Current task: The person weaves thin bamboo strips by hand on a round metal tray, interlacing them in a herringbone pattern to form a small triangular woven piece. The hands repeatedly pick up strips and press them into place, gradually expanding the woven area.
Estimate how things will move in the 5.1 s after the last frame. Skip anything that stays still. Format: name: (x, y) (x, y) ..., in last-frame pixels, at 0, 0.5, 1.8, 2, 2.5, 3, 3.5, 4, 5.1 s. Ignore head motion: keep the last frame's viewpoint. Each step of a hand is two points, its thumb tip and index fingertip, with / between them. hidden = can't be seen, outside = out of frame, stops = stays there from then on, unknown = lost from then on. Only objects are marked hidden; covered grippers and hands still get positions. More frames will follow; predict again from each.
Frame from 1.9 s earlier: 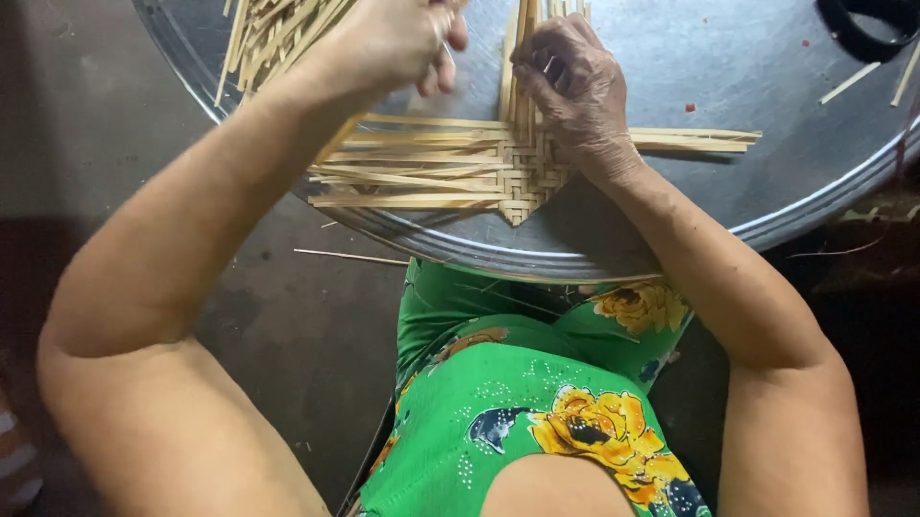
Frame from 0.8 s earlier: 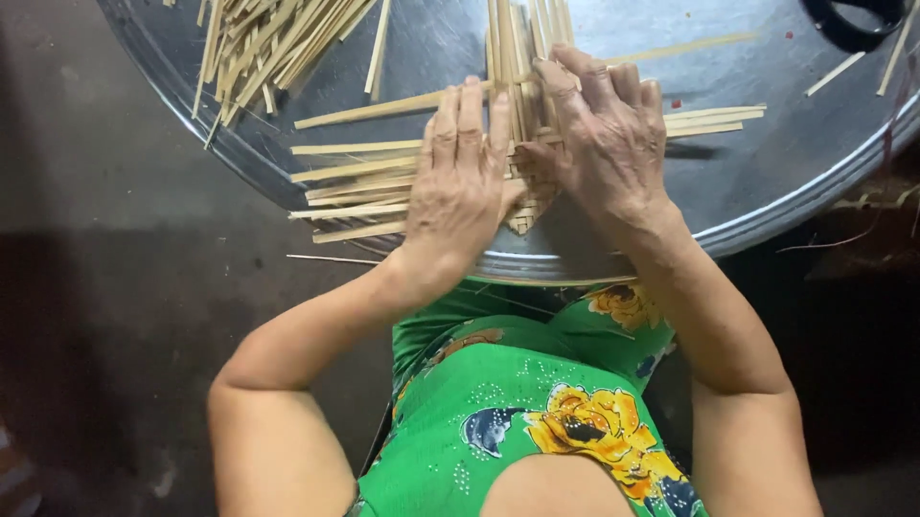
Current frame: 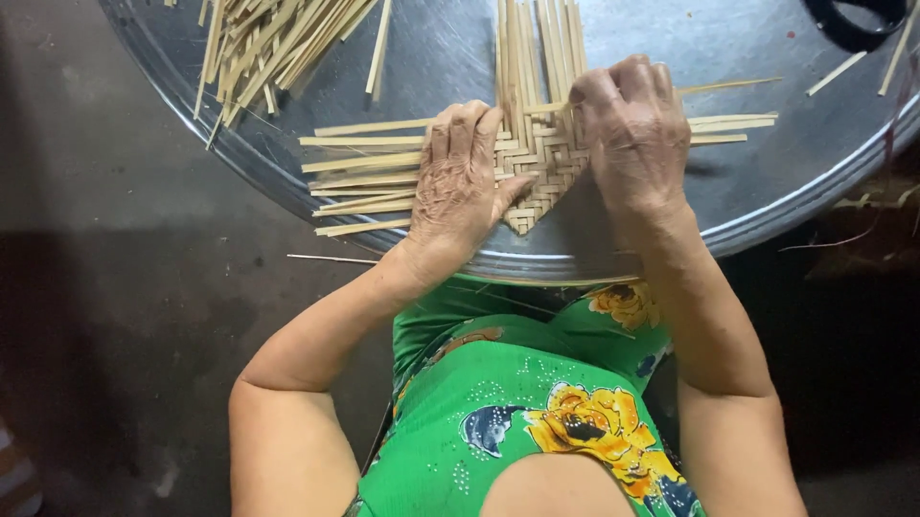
woven bamboo piece: (535, 164) (538, 164) (553, 165) (556, 167) (562, 168) (561, 166) (561, 169) (565, 168) (559, 173)
thin bamboo strip: (543, 108) (548, 116) (573, 90) (572, 88) (579, 95) (567, 85) (567, 88) (573, 89) (561, 112)
left hand: (537, 176)/(496, 110) (535, 180)/(502, 117) (570, 102)/(566, 101) (567, 100)/(562, 101) (574, 102)/(572, 99) (563, 90)/(564, 95) (565, 93)/(569, 99) (567, 99)/(572, 98) (563, 120)/(568, 97)
right hand: (583, 101)/(582, 97) (597, 110)/(593, 104) (588, 45)/(595, 56) (590, 41)/(586, 40) (579, 17)/(609, 42) (570, 39)/(572, 37) (578, 32)/(600, 62) (569, 36)/(605, 71) (593, 83)/(676, 20)

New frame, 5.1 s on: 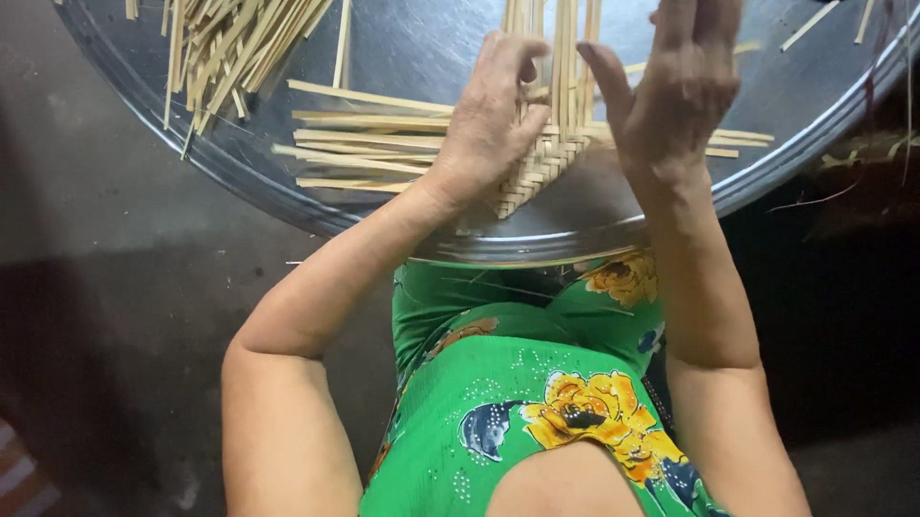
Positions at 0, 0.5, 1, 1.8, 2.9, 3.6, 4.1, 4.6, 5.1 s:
woven bamboo piece: (539, 158) (534, 154) (533, 153) (542, 155) (549, 156) (553, 154) (556, 158) stops
thin bamboo strip: (535, 95) (540, 98) (538, 112) (541, 115) hidden hidden hidden hidden hidden
left hand: (539, 103)/(540, 79) (547, 158)/(529, 94) (543, 150)/(528, 107) (538, 147)/(531, 91) (550, 91)/(552, 72) (568, 103)/(562, 51) (576, 104)/(567, 97) stops
right hand: (563, 62)/outside (532, 154)/(585, 78) (522, 162)/(583, 112) (559, 131)/(601, 86) (568, 101)/(587, 96) (614, 29)/(614, 27) unknown

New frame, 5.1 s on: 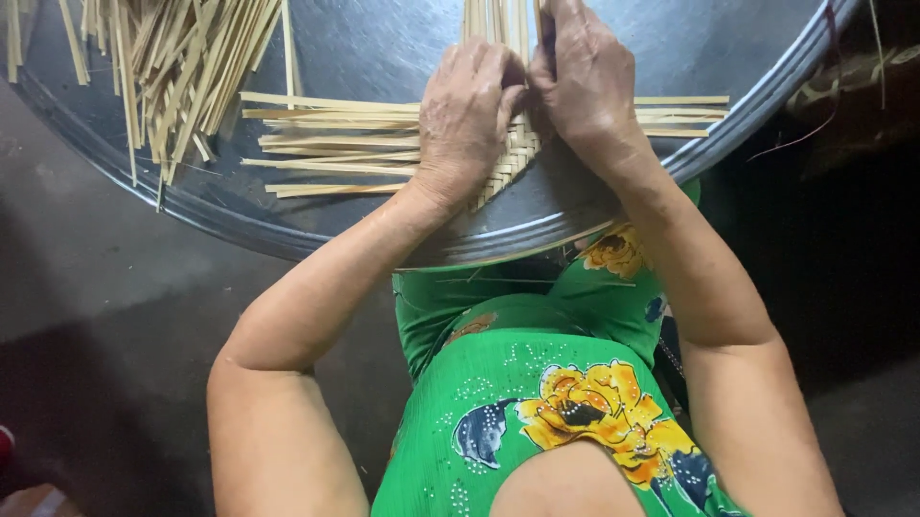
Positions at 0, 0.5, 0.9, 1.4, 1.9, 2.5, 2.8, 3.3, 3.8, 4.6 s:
left hand: (523, 90)/(512, 78) (522, 91)/(513, 78) (523, 90)/(516, 80) (524, 91)/(515, 81) (498, 153)/(502, 146) (494, 159)/(499, 135) (493, 156)/(502, 124) (548, 179)/(535, 105) (539, 179)/(530, 111) (473, 161)/(500, 116)
right hand: (542, 43)/(548, 20) (531, 67)/(539, 46) (562, 84)/(564, 71) (551, 93)/(549, 84) (520, 91)/(523, 73) (518, 73)/(514, 79) (535, 77)/(512, 75) outside (511, 17)/(523, 9) (522, 58)/(523, 34)

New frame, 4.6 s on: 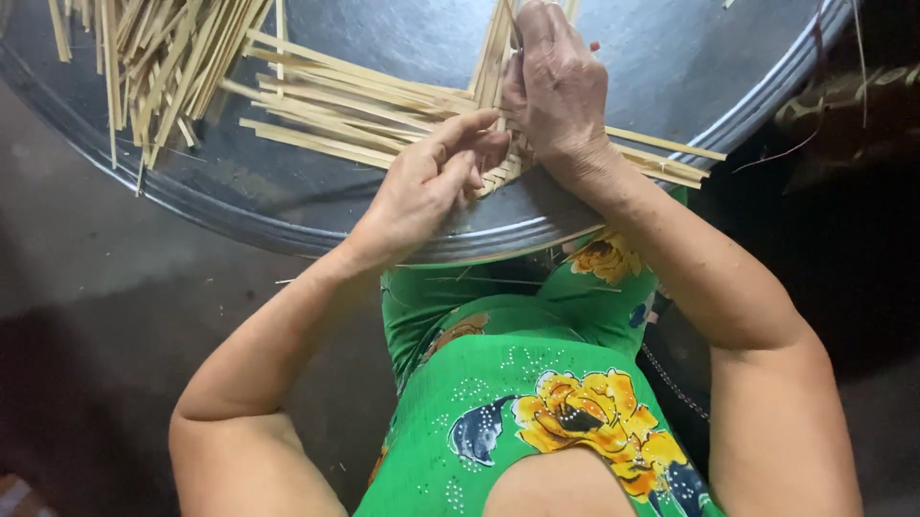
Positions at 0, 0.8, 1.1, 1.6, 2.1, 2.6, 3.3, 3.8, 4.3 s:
right hand: (520, 57)/(522, 33) (546, 31)/(538, 20) (521, 57)/(519, 39) (527, 59)/(520, 42) (540, 26)/outside outside/(546, 27) (522, 59)/(519, 53) (508, 46)/(520, 51) (512, 51)/(520, 48)

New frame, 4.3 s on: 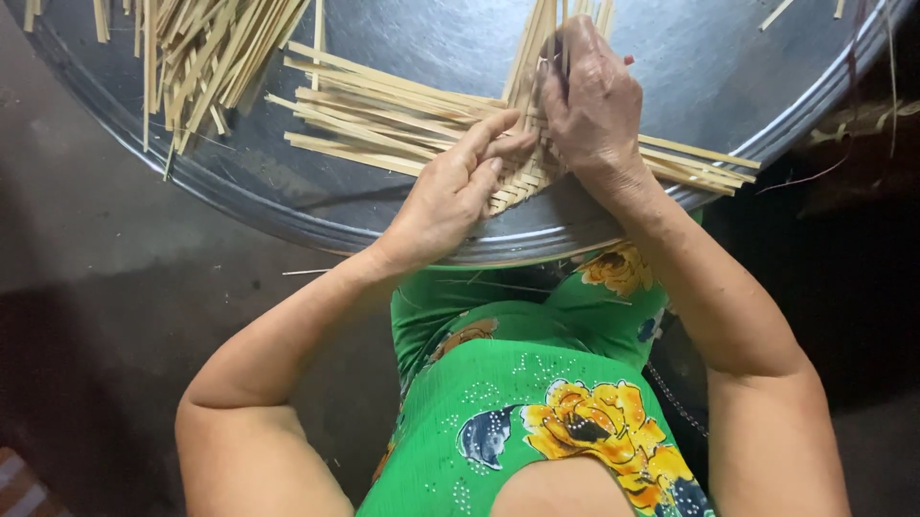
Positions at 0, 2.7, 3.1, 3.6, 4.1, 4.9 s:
woven bamboo piece: (532, 155) (544, 165) (557, 161) stops
left hand: (495, 162)/(520, 116) (605, 17)/(586, 34) (534, 178)/(549, 143) (527, 177)/(544, 132) (514, 168)/(545, 129) (521, 180)/(544, 133)
right hand: (550, 60)/(558, 57) (606, 77)/(595, 63) (586, 80)/(578, 66) (573, 96)/(585, 92) (567, 108)/(558, 111) (565, 106)/(559, 104)

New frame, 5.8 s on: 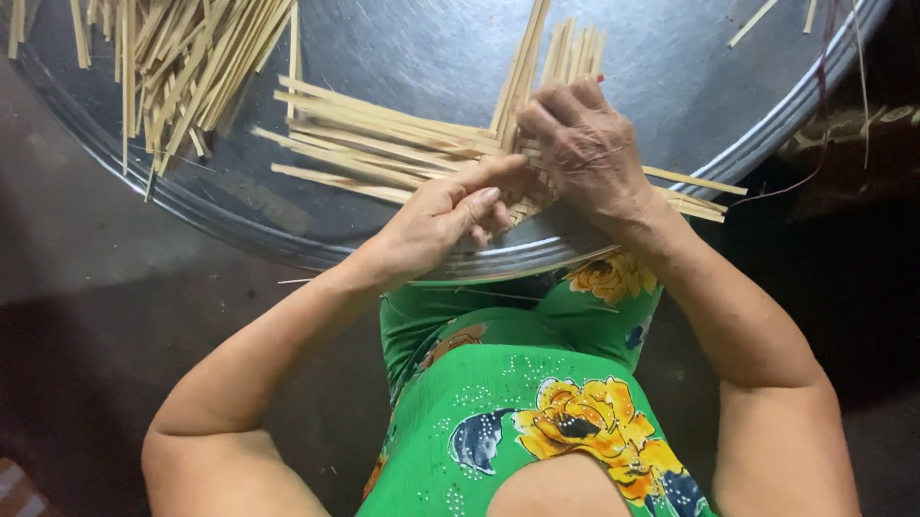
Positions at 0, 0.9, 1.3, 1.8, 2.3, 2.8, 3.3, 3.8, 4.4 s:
left hand: (495, 193)/(523, 156) (492, 184)/(515, 149) (487, 183)/(514, 151) (499, 194)/(517, 146) (505, 197)/(522, 148) (502, 195)/(521, 149) (495, 193)/(526, 147) (496, 198)/(520, 145) (496, 183)/(520, 138)
right hand: (530, 130)/(527, 117) (541, 107)/(520, 102) (549, 107)/(530, 111) (560, 53)/(551, 8) unknown

